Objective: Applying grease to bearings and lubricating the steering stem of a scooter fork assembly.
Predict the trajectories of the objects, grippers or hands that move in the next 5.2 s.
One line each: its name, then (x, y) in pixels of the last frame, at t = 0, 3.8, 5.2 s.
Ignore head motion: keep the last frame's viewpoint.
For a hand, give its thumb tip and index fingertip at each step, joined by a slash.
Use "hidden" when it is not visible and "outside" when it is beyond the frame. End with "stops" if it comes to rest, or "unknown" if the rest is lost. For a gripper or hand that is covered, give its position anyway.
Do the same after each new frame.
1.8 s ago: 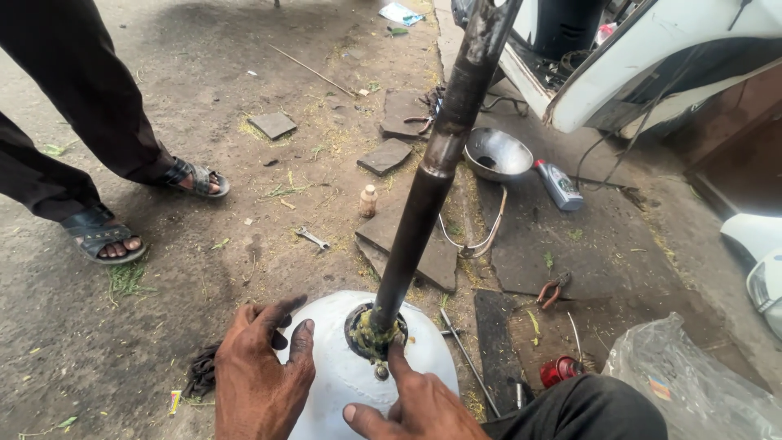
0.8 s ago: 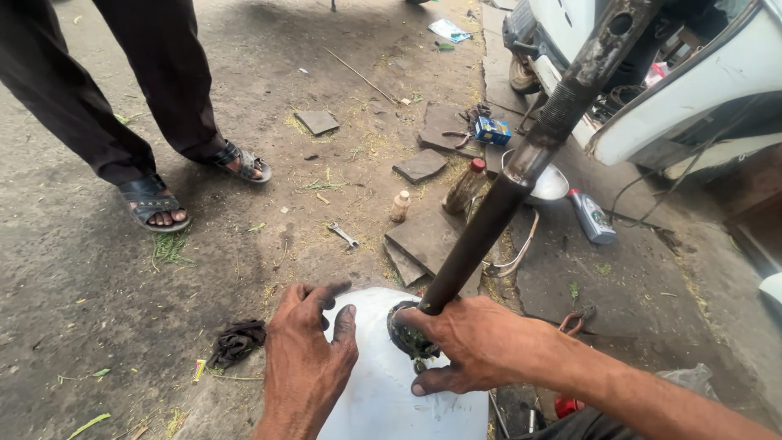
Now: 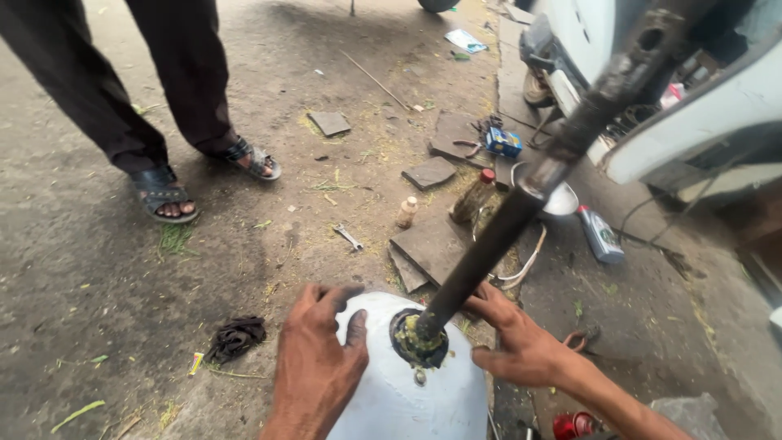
scooter fork with steering stem and white mudguard: (426, 328) (379, 337) (410, 339)
left hand: (363, 317)/(361, 287) (321, 333)/(314, 301) (328, 327)/(322, 295)
right hand: (479, 356)/(442, 308) outside outside/(427, 363)

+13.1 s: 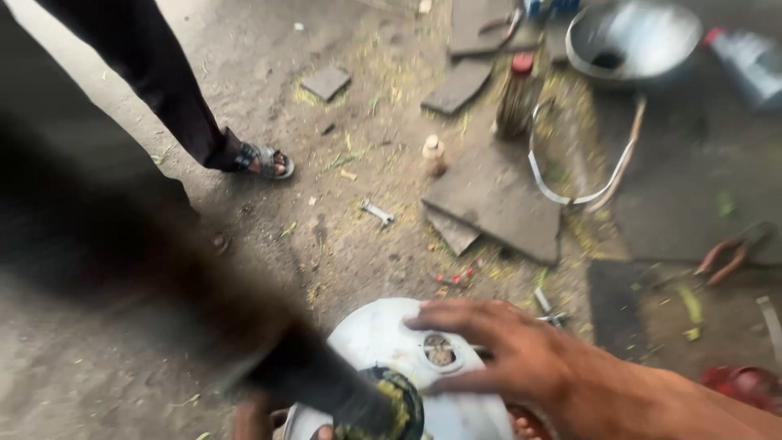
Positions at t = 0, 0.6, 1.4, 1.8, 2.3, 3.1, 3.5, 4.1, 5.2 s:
scooter fork with steering stem and white mudguard: (364, 403) (434, 371) (311, 419) (299, 438) outside outside outside (321, 424) (356, 403)
left hand: (321, 413)/(295, 366) (277, 435)/(248, 390) outside/(221, 387) outside/(204, 396) outside/(198, 403) outside/(194, 401) outside/(194, 401) outside/(209, 389) (257, 439)/(229, 389)
right hand: outside/(420, 394) (516, 318)/(509, 292) (501, 359)/(516, 351) (422, 437)/(395, 414) outside/(365, 374) outside/(388, 400) outside/(371, 403) outside/(471, 383) outside/(414, 402)

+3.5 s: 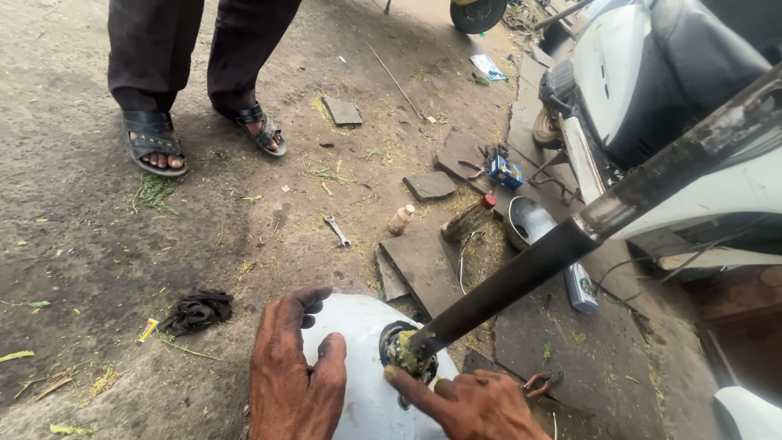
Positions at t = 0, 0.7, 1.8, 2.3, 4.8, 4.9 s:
scooter fork with steering stem and white mudguard: (418, 346) (423, 344) (424, 347) (401, 348) (393, 346) (411, 352)
left hand: (332, 336)/(321, 289) (337, 337)/(324, 288) (340, 343)/(328, 296) (323, 348)/(307, 299) (332, 393)/(319, 370) (346, 335)/(326, 315)
right hand: (415, 421)/(404, 359) (445, 437)/(445, 382) (393, 437)/(425, 373) (472, 438)/(458, 348) outside outside

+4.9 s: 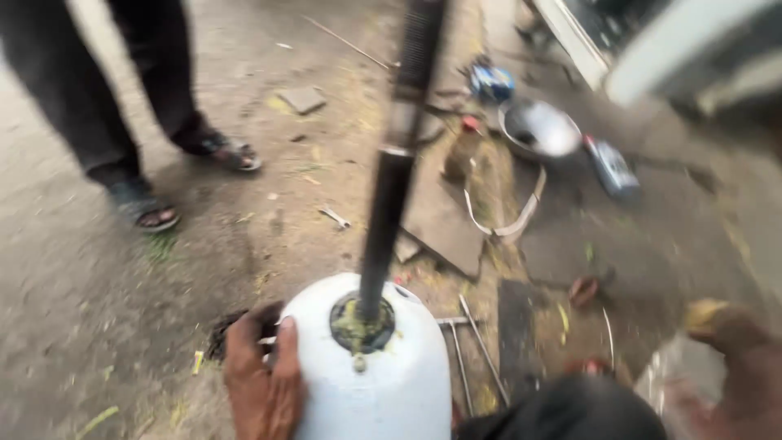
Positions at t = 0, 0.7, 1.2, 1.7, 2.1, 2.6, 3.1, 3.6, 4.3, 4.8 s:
left hand: (287, 321)/(273, 308) (285, 333)/(277, 316) (288, 328)/(278, 313) (291, 325)/(277, 311) (292, 323)/(280, 309) (291, 321)/(280, 307) (302, 319)/(293, 303) (293, 319)/(281, 301) (298, 326)/(286, 311) (298, 319)/(286, 306)
right hand: outside/(556, 417) (403, 385)/(371, 346) (441, 373)/(399, 326) (402, 359)/(378, 337) (367, 394)/(363, 334) (404, 340)/(375, 281) (397, 307)/(389, 274) (422, 353)/(388, 322) (435, 303)/(441, 290) (404, 365)/(400, 326)

